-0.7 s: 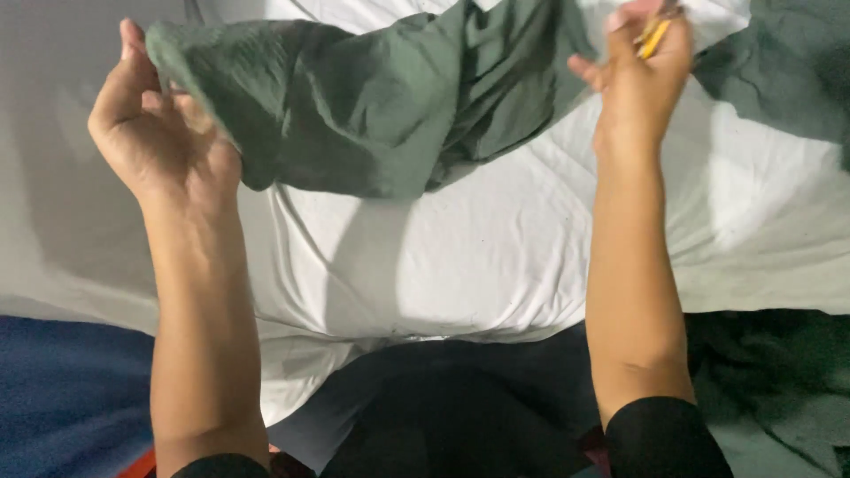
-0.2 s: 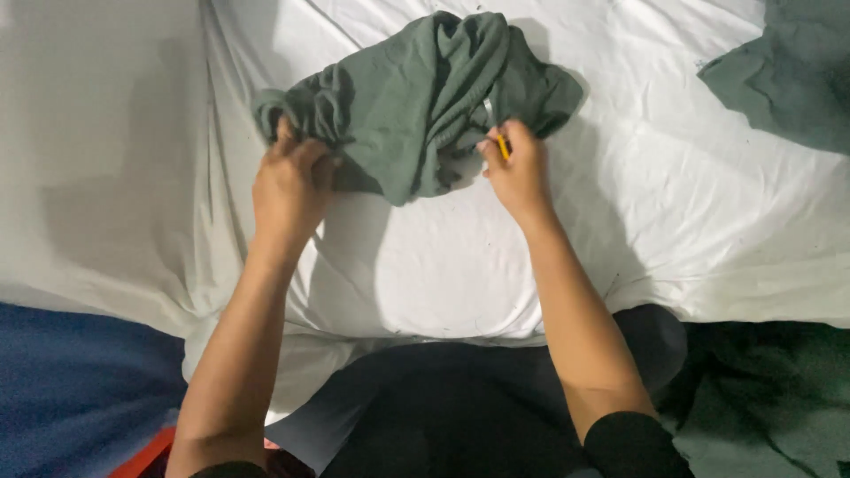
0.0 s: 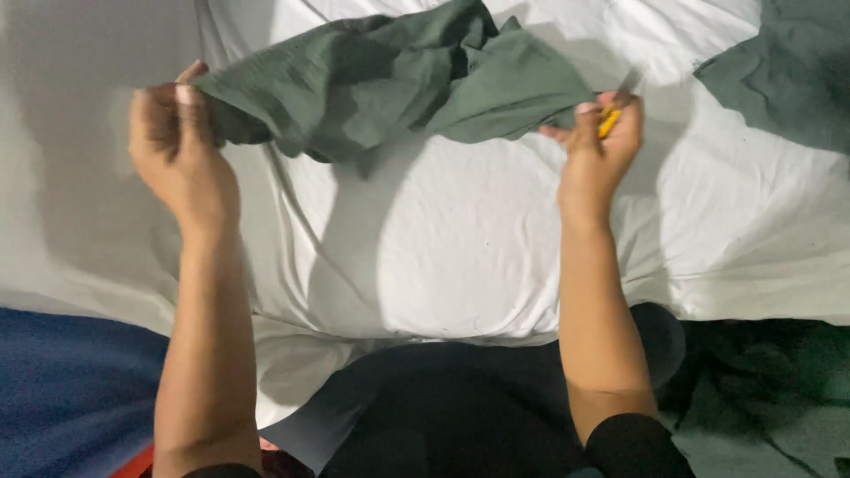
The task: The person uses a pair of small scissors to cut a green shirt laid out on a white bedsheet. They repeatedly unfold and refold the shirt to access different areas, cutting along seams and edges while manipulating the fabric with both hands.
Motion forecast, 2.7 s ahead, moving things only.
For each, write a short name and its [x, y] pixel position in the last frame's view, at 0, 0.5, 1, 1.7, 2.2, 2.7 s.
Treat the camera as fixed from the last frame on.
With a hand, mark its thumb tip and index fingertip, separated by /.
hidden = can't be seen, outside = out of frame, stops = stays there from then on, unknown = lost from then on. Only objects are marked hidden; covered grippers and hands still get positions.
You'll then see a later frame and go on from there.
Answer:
green shirt: [398, 82] [390, 135] [391, 126] [519, 187] [491, 202] [467, 111]
small yellow-handled scissors: [616, 109] [576, 125] [530, 180] [666, 229] [614, 183] [662, 27]
left hand: [189, 94]/[200, 109] [152, 95]/[187, 87] [183, 120]/[244, 89] [379, 189]/[380, 185] [397, 164]/[371, 165] outside/[294, 13]
right hand: [587, 108]/[598, 106] [545, 135]/[557, 124] [508, 173]/[502, 172] [640, 204]/[640, 186] [582, 180]/[601, 181] [632, 15]/[633, 31]

